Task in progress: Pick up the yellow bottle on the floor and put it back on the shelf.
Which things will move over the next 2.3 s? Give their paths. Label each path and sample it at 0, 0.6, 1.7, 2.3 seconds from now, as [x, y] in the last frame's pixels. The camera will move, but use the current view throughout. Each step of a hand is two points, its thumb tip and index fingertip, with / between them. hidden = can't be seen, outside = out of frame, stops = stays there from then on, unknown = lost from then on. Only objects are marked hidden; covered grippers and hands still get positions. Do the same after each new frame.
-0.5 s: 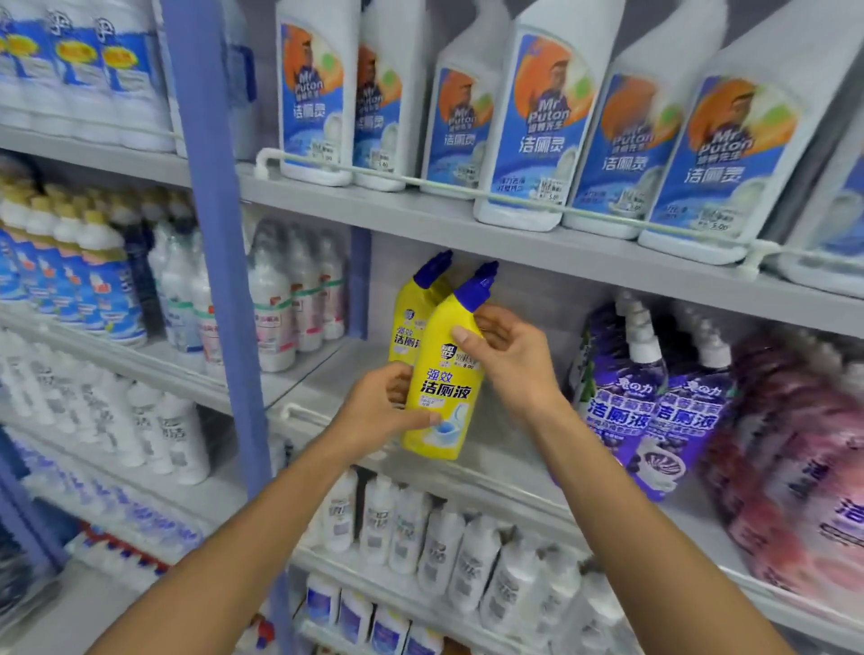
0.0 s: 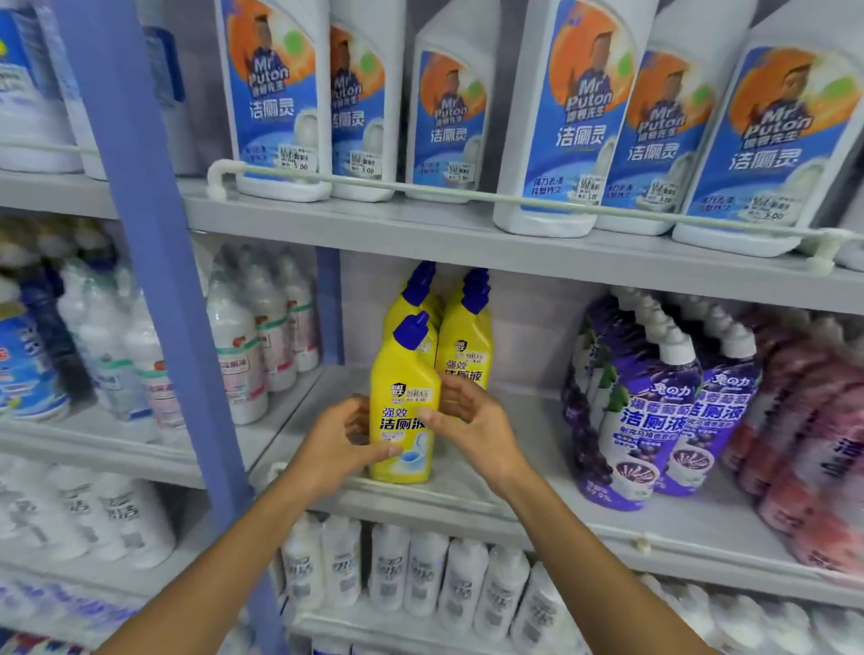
yellow bottle with blue cap: [404, 405] [404, 374] stops
left hand: [399, 453]/[387, 419] [402, 402]/[390, 376] [405, 346]/[402, 311] [415, 313]/[415, 289]
right hand: [418, 412]/[429, 381] [417, 385]/[424, 364] [474, 354]/[487, 335] [469, 294]/[478, 289]

